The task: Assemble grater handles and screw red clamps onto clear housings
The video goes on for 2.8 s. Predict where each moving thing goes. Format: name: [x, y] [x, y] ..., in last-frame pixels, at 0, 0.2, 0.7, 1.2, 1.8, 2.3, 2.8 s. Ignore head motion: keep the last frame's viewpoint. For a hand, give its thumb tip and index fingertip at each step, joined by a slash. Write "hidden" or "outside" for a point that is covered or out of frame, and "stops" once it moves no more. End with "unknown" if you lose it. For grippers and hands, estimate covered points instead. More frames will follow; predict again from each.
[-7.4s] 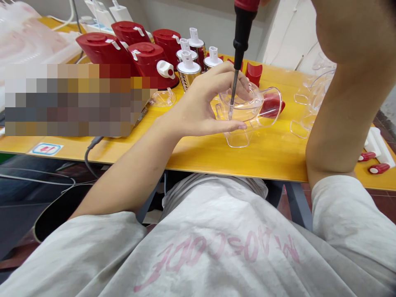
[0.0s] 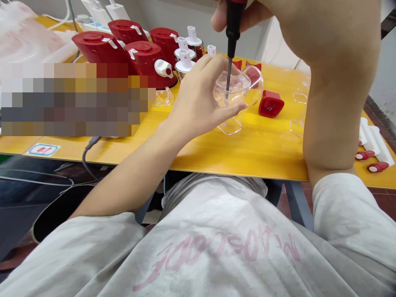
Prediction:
clear plastic grater housing: [235, 93] [237, 95] [232, 89] stops
left hand: [245, 106]/[242, 79] [248, 109]/[244, 84] [240, 100]/[234, 70] [240, 103]/[234, 71] [238, 102]/[237, 69] [239, 102]/[235, 71] [242, 102]/[233, 72]

